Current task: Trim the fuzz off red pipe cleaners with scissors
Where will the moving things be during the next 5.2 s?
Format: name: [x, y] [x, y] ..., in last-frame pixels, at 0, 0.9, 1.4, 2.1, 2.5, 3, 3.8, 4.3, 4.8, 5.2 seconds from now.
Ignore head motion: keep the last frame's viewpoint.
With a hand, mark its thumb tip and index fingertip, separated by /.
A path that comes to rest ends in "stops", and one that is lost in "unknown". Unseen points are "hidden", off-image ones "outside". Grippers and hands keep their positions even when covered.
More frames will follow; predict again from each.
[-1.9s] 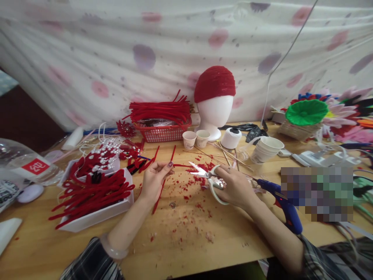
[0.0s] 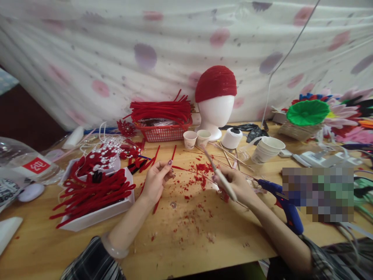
white-handled scissors: [219, 173] [229, 163] [206, 183] [204, 185] stops
red pipe cleaner: [185, 170] [176, 167] [180, 173] [179, 174] [180, 174] [179, 174] [181, 175] stops
left hand: [174, 163]/[168, 168] [166, 158]/[161, 166] [176, 163]/[169, 174] [179, 166]/[174, 171] [179, 166]/[173, 171] [178, 165]/[171, 174] [179, 166]/[171, 178] [179, 168]/[172, 179] [179, 167]/[176, 179] [179, 167]/[176, 179]
right hand: [212, 176]/[220, 185] [226, 163]/[223, 176] [207, 191]/[212, 186] [204, 192]/[211, 190] [203, 193]/[212, 191] [203, 195]/[213, 192] [203, 195]/[213, 193] [204, 197]/[214, 196] [205, 196]/[211, 193] [204, 196]/[214, 195]

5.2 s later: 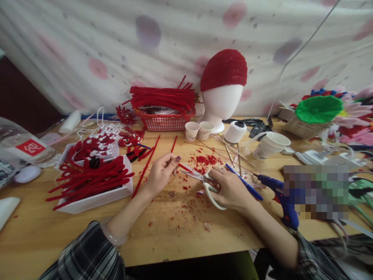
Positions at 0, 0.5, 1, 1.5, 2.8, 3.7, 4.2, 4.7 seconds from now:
left hand: [180, 157]/[176, 169] [179, 157]/[176, 168] [177, 155]/[173, 168] [180, 157]/[171, 172] stops

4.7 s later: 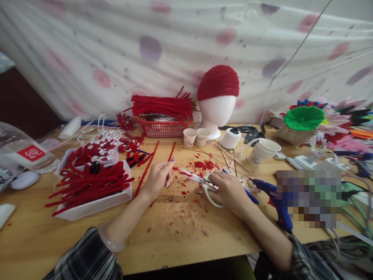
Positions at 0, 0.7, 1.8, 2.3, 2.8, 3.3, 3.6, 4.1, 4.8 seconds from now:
white-handled scissors: [204, 181] [204, 181] [227, 177] [261, 172] [231, 180] [211, 181] [208, 179] [214, 177] [219, 174]
red pipe cleaner: [177, 170] [177, 169] [194, 158] [201, 164] [207, 185] [199, 204] [199, 203] [205, 195] [194, 176]
left hand: [176, 160]/[170, 176] [175, 160]/[169, 175] [169, 155]/[166, 166] [168, 153]/[167, 158] [173, 161]/[168, 157] [175, 162]/[169, 157] [182, 167]/[179, 162] [181, 166]/[175, 176] [176, 161]/[173, 164]
right hand: [205, 186]/[212, 187] [204, 185]/[211, 185] [226, 167]/[224, 176] [257, 174]/[247, 186] [216, 189]/[220, 195] [196, 196]/[203, 192] [195, 194]/[201, 190] [201, 188]/[204, 185] [208, 180]/[216, 184]

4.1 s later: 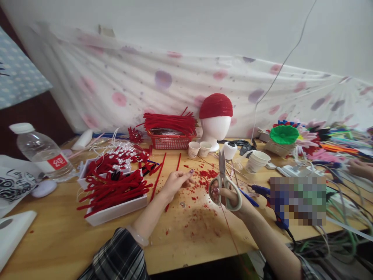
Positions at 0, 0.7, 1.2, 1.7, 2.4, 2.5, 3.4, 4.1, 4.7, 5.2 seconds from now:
white-handled scissors: [223, 180] [225, 179] [207, 188] [207, 188] [207, 188] [207, 189] [208, 190] [207, 192] [208, 191] [226, 182]
red pipe cleaner: [217, 196] [205, 181] [191, 172] [189, 172] [189, 172] [189, 172] [190, 172] [189, 174] [190, 172] [196, 178]
left hand: [194, 172]/[189, 181] [189, 169]/[186, 171] [188, 170]/[187, 173] [189, 170]/[188, 172] [189, 171]/[188, 171] [189, 171]/[188, 171] [191, 170]/[187, 174] [190, 171]/[187, 173] [190, 171]/[186, 173] [187, 167]/[183, 169]
right hand: [213, 190]/[214, 188] [216, 185]/[223, 188] [211, 194]/[212, 194] [208, 194]/[213, 196] [207, 193]/[214, 197] [207, 193]/[214, 197] [212, 197]/[214, 195] [210, 197]/[214, 200] [209, 196]/[215, 200] [216, 185]/[224, 188]

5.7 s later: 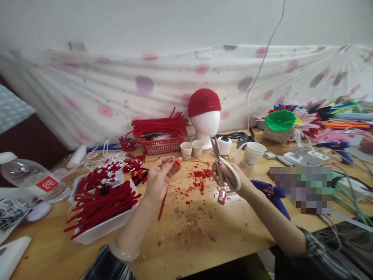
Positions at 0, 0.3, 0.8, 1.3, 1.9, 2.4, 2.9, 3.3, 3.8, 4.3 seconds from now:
white-handled scissors: [221, 164] [205, 165] [203, 174] [202, 180] [202, 184] stops
red pipe cleaner: [195, 161] [187, 173] [188, 178] [178, 170] [178, 173] stops
left hand: [172, 160]/[171, 159] [185, 169]/[178, 170] [187, 175]/[183, 174] [177, 169]/[173, 172] [180, 170]/[177, 172] [180, 170]/[177, 173] [177, 169]/[175, 172] [176, 170]/[176, 174] stops
right hand: [214, 161]/[215, 171] [196, 173]/[198, 174] [193, 186]/[200, 184] [204, 187]/[209, 185] [203, 190]/[211, 189] [203, 190]/[212, 191] [203, 188]/[213, 190] [203, 190]/[209, 189] stops

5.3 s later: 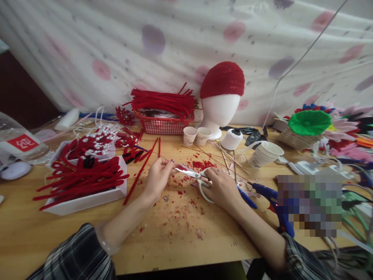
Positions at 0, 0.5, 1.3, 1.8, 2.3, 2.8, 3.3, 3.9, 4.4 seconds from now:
white-handled scissors: [198, 176] [198, 176] [198, 176] [198, 177] [197, 177] [197, 177] [197, 177] [201, 173] [205, 166]
right hand: [200, 180]/[206, 181] [200, 180]/[206, 181] [199, 181]/[205, 181] [198, 181]/[205, 182] [195, 184]/[205, 183] [195, 183]/[204, 183] [197, 183]/[205, 185] [201, 179]/[207, 181] [204, 169]/[200, 179]

